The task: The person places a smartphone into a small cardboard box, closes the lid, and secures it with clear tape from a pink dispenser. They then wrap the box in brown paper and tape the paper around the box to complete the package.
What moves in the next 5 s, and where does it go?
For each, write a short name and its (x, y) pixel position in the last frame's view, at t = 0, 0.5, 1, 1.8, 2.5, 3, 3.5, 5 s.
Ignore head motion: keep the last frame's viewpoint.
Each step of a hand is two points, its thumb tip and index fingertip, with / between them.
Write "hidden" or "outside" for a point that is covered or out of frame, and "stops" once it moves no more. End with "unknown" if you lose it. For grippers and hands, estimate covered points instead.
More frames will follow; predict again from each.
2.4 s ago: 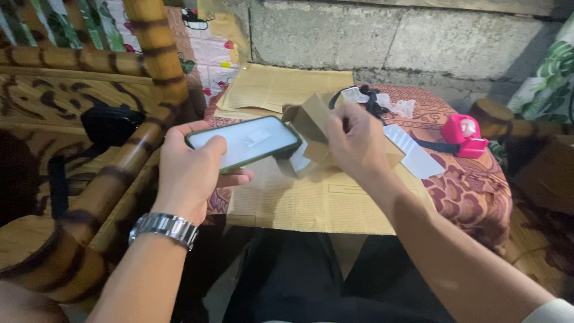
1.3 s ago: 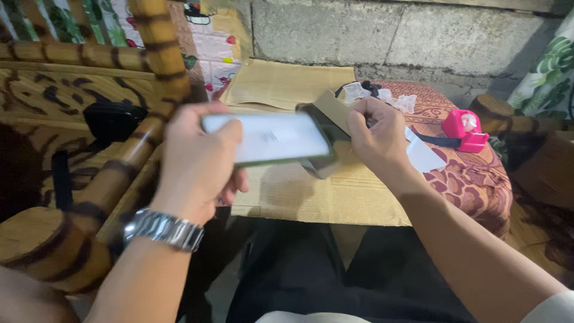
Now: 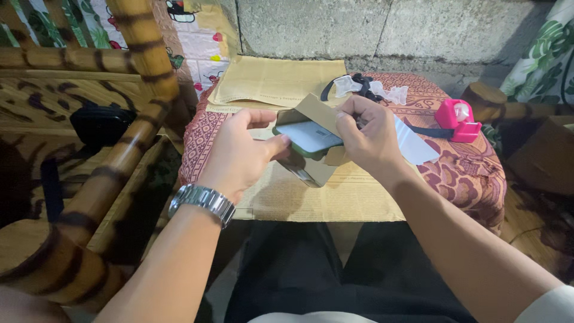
smartphone in green case: (310, 136) (312, 140) (323, 147) hidden hidden hidden hidden (344, 124)
small cardboard box with orange stripe: (321, 142) (319, 145) (321, 146) (337, 143) (362, 138) (375, 129) (375, 129) (355, 130)
white rectangular card: (413, 144) (413, 144) (413, 144) (399, 131) (447, 124) (328, 117) (270, 172) (316, 172)
left hand: (287, 139)/(276, 118) (292, 167)/(292, 150) (298, 184)/(304, 146) (312, 188)/(306, 181) (320, 158)/(330, 151) (309, 116)/(312, 122) (264, 156)/(266, 154) (312, 148)/(316, 143)
right hand: (342, 115)/(341, 125) (338, 121)/(334, 126) (331, 132)/(327, 136) (390, 155)/(416, 129) (450, 134)/(444, 127) (337, 157)/(332, 162) (330, 188)/(323, 189) (366, 130)/(374, 118)

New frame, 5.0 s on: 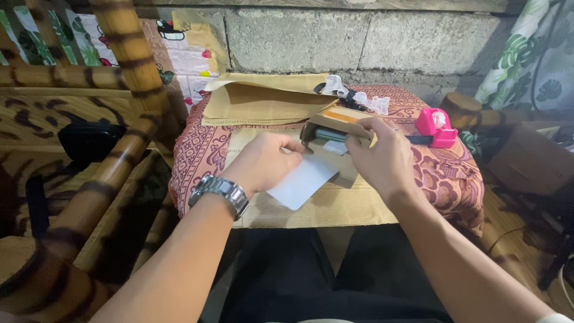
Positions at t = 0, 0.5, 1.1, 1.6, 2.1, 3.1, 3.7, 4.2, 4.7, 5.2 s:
smartphone in green case: (330, 135) (335, 132) hidden hidden hidden hidden (350, 144) (340, 140) (341, 140) (343, 146)
small cardboard box with orange stripe: (339, 139) (341, 139) (345, 138) (343, 139) (343, 142) (342, 139) (349, 142) (345, 138) (347, 139) (350, 144)
white rectangular card: (303, 179) (313, 166) (330, 154) (329, 149) (335, 144) hidden hidden hidden hidden hidden
left hand: (300, 158)/(304, 152) (307, 144)/(312, 137) (322, 145)/(309, 129) (319, 131)/(306, 132) (321, 146)/(308, 138) (348, 175)/(335, 152) (339, 148)/(334, 149) (346, 180)/(362, 159) (351, 184)/(375, 152) (339, 183)/(352, 154)
right hand: (350, 140)/(357, 127) (364, 128)/(359, 123) (372, 133)/(360, 121) (371, 141)/(354, 126) (373, 141)/(355, 128) (375, 143)/(359, 128) (375, 146)/(358, 131) (375, 147)/(358, 130) (379, 147)/(362, 130) (380, 150)/(363, 133)

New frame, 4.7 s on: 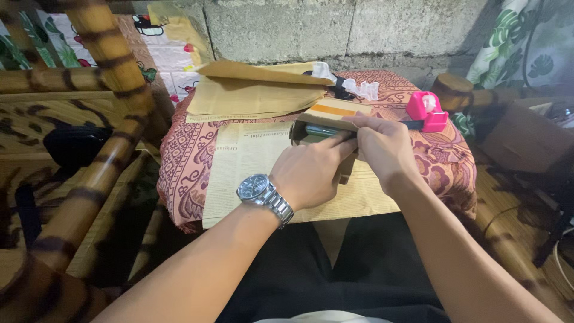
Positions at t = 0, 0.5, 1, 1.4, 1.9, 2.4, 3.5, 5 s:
smartphone in green case: (325, 131) (328, 137) (323, 138) (328, 140) (333, 143) (339, 146) hidden hidden
small cardboard box with orange stripe: (329, 130) (333, 135) (330, 137) (340, 142) (337, 141) (338, 141) (343, 130) (343, 136)
left hand: (337, 176)/(360, 142) (325, 176)/(337, 145) (310, 162)/(315, 150) (285, 154)/(293, 129) (306, 170)/(314, 147) (313, 141)/(312, 133) (299, 130)/(333, 118) (341, 171)/(327, 142)
right hand: (363, 135)/(347, 119) (365, 138)/(347, 122) (363, 146)/(344, 129) (366, 177)/(360, 147) (361, 182)/(363, 151) (365, 158)/(367, 135) (387, 109)/(369, 100) (387, 115)/(371, 106)

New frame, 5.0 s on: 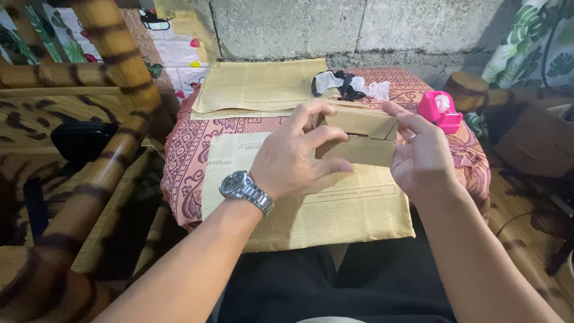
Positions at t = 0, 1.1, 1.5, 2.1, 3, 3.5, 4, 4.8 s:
small cardboard box with orange stripe: (356, 135) (337, 123) (322, 126) (327, 136) (329, 141) (334, 127) stops
pink tape dispenser: (439, 111) (439, 111) (439, 111) (439, 111) (439, 116) (422, 120) (431, 120) (432, 123)
left hand: (353, 171)/(340, 140) (320, 126)/(316, 120) (296, 139)/(293, 130) (307, 159)/(303, 153) (316, 158)/(307, 160) (382, 144)/(386, 125) (423, 157)/(439, 112) (429, 155)/(438, 116)
right hand: (403, 113)/(386, 104) (375, 135)/(370, 126) (339, 170)/(335, 156) (445, 115)/(440, 111) (450, 110)/(454, 117) (441, 107)/(440, 112) (436, 124)/(431, 132) (436, 138)/(430, 143)

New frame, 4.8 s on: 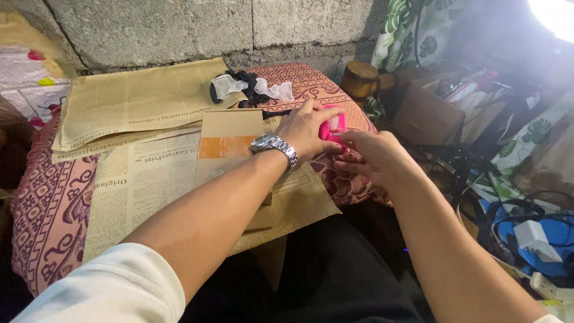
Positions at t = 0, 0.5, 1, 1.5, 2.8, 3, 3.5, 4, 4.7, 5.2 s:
small cardboard box with orange stripe: (231, 153) (231, 153) (231, 153) (231, 153) (231, 153) (231, 153) (231, 153) (231, 153) (231, 153) (221, 165)
piece of clear tape: hidden hidden hidden hidden hidden hidden (319, 145) (286, 139) (199, 169) (211, 181)
left hand: (341, 152)/(341, 111) (331, 138)/(340, 112) (337, 117)/(336, 92) (338, 117)/(331, 115) (337, 115)/(333, 120) (338, 115)/(333, 112) (323, 116)/(314, 146) (286, 129)/(271, 140) (192, 164)/(193, 183) (200, 181)/(195, 175)
right hand: (343, 134)/(339, 139) (339, 135)/(337, 147) (337, 136)/(336, 156) (337, 136)/(339, 161) (334, 151)/(337, 165) (343, 147)/(340, 156) (325, 148)/(321, 152) (289, 149)/(294, 164) (252, 232)/(245, 189) (254, 204)/(243, 178)

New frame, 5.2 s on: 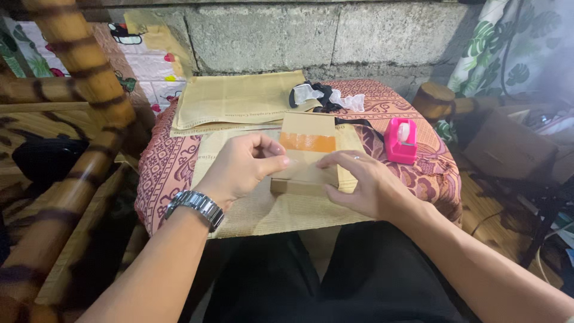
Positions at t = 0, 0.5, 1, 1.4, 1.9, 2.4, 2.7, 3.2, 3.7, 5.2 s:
piece of clear tape: (292, 165) (313, 177) (314, 178) (313, 175) (315, 177) (311, 175) (309, 177) (309, 177) (309, 177) hidden
left hand: (286, 162)/(282, 157) (310, 187)/(309, 177) (308, 189)/(308, 175) (311, 187)/(312, 159) (307, 188)/(303, 181) (309, 189)/(312, 174) (281, 181)/(289, 156) (259, 153)/(262, 136) (277, 151)/(279, 133) (406, 139)/(411, 124)
right hand: (326, 190)/(321, 166) (324, 188)/(322, 171) (325, 189)/(322, 173) (325, 189)/(320, 173) (325, 189)/(322, 171) (322, 188)/(319, 171) (326, 191)/(322, 157) (446, 138)/(447, 132) (424, 149)/(411, 147) (411, 128)/(429, 136)

